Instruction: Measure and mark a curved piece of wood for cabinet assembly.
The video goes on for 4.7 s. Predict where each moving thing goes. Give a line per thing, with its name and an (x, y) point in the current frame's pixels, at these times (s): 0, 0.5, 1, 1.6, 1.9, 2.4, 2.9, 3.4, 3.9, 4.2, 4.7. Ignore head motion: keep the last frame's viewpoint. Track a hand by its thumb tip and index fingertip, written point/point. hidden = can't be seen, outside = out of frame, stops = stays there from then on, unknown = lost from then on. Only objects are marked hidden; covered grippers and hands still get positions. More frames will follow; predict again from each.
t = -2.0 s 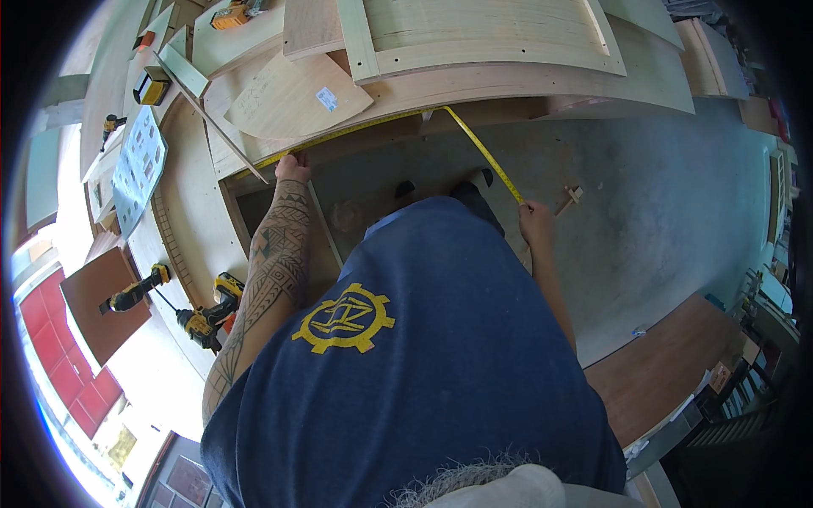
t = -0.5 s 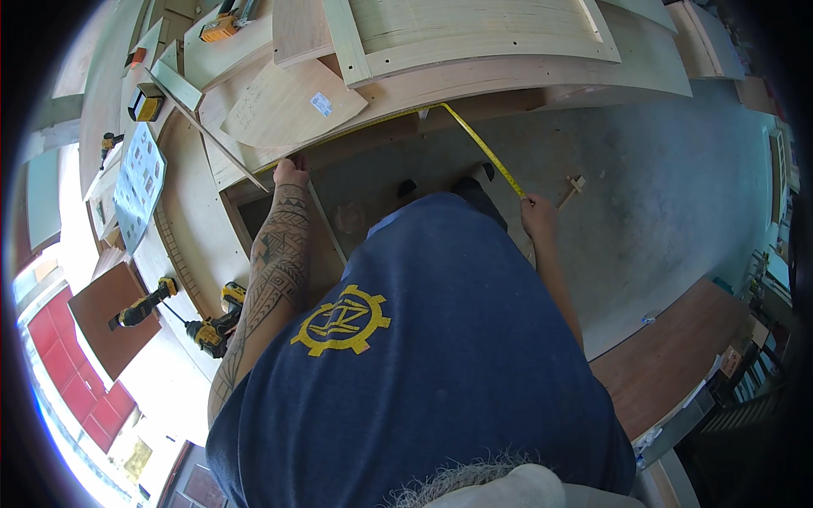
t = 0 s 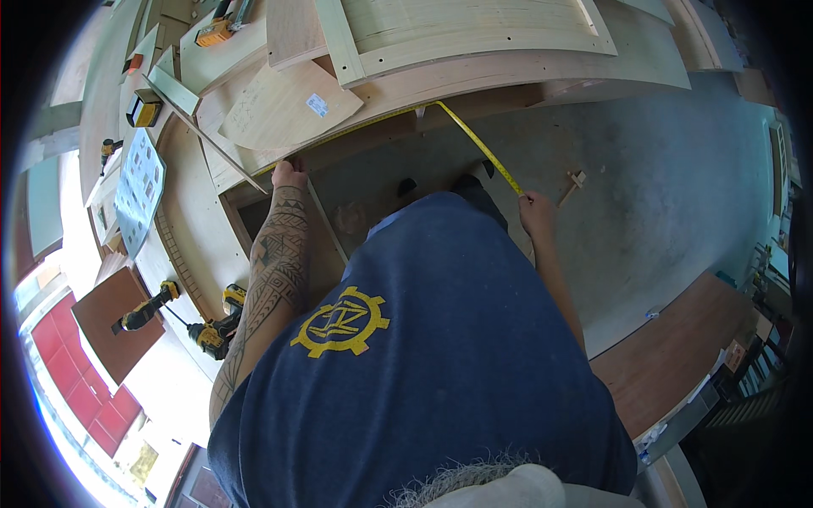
left hand: (286, 157)/(279, 153) (284, 152)/(282, 148) (284, 156)/(280, 150) (284, 155)/(279, 150) (284, 155)/(280, 151) (284, 156)/(279, 152) (283, 156)/(280, 151) (283, 156)/(280, 151) (285, 157)/(280, 152) (283, 157)/(280, 151) (267, 160)/(271, 155)
right hand: (523, 192)/(525, 194) (523, 194)/(522, 197) (521, 196)/(521, 198) (521, 196)/(520, 197) (520, 197)/(520, 198) (520, 196)/(519, 197) (520, 196)/(519, 197) (520, 196)/(519, 197) (520, 197)/(518, 197) (519, 196)/(518, 198) (510, 196)/(508, 198)

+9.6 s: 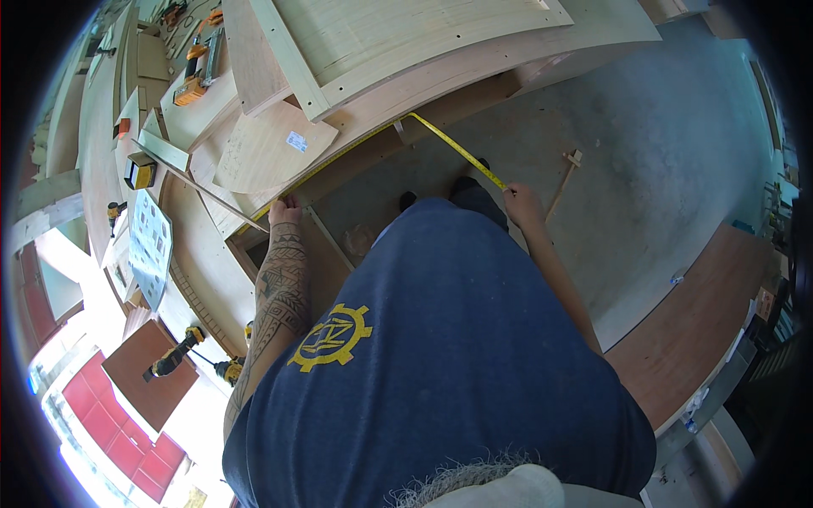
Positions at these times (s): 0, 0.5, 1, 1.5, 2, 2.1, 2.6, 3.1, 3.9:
yellow tape measure: (398, 119) (398, 120) (391, 127) (416, 184) (488, 152) (482, 152) (471, 160) (459, 170) (432, 166)
pencil: hidden hidden hidden hidden (296, 209) (274, 206) (231, 167) (240, 166) (240, 161)
left hand: (277, 194)/(277, 188) (279, 196)/(276, 191) (288, 194)/(281, 191) (361, 191)/(367, 191) (289, 205)/(298, 199) (268, 201)/(271, 197) (230, 156)/(232, 157) (244, 156)/(241, 159) (245, 152)/(244, 155)
right hand: (508, 185)/(507, 189) (508, 185)/(507, 188) (515, 187)/(517, 186) (531, 176)/(527, 172) (531, 159)/(533, 158) (525, 168)/(522, 164) (494, 198)/(494, 197) (480, 220)/(482, 220) (456, 216)/(462, 222)

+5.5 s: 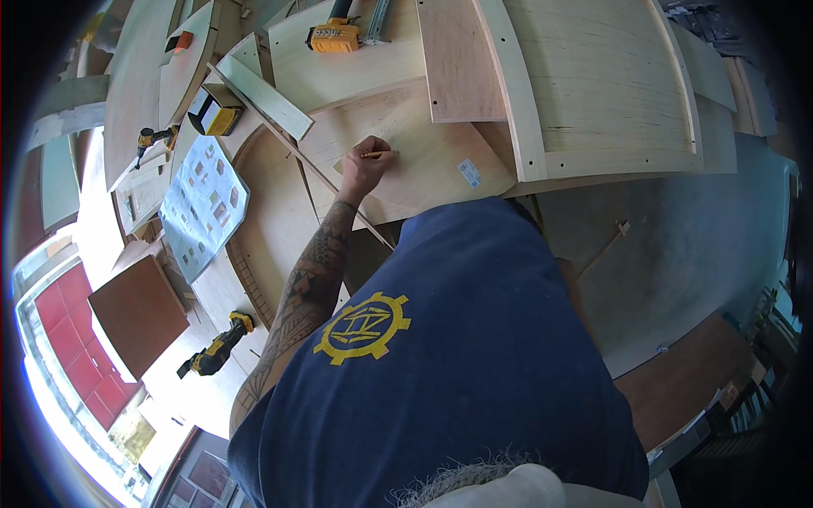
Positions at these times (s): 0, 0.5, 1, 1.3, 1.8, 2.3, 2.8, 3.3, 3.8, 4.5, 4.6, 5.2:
yellow tape measure: (539, 216) (538, 217) (539, 218) (537, 218) (539, 223) (546, 230) (612, 234) (630, 199) (579, 219) (575, 187) (570, 186) (552, 187)
pencil: (377, 154) (382, 142) (385, 145) (378, 142) (388, 142) (370, 142) hidden hidden hidden hidden hidden (484, 313)
left hand: (393, 148)/(387, 150) (394, 137)/(390, 140) (396, 140)/(390, 141) (394, 136)/(391, 138) (401, 136)/(396, 136) (383, 134)/(387, 132) (510, 216)/(506, 211) (616, 222)/(606, 211) (485, 274)/(480, 266) (486, 279)/(475, 281) (500, 275)/(486, 278) (521, 272)/(507, 276)
right hand: (548, 258)/(551, 261) (543, 264)/(546, 265) (544, 267)/(546, 269) (541, 269)/(543, 271) (541, 264)/(540, 268) (558, 279)/(558, 277) (605, 245)/(599, 242) (590, 209)/(586, 206) (602, 191)/(598, 191) (603, 163)/(599, 164) (607, 161)/(603, 162) (609, 159)/(606, 161)

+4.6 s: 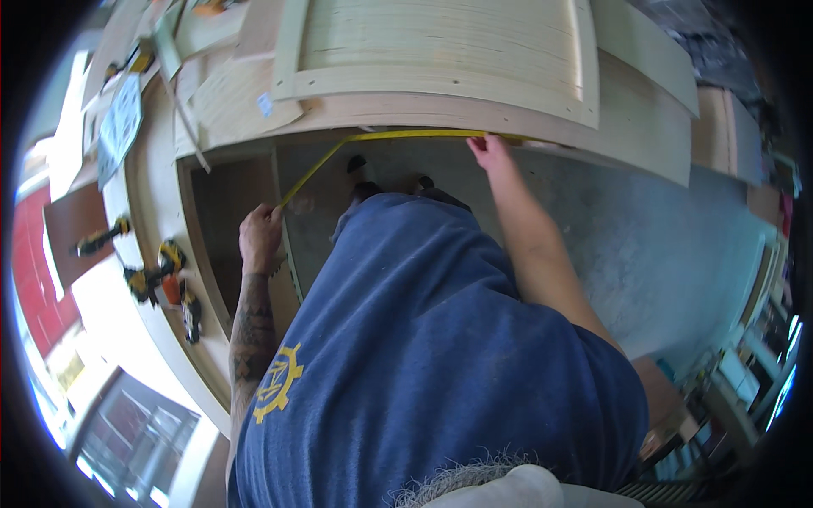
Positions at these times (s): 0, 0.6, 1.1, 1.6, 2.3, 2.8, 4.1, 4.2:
yellow tape measure: (400, 133) (371, 131) stops

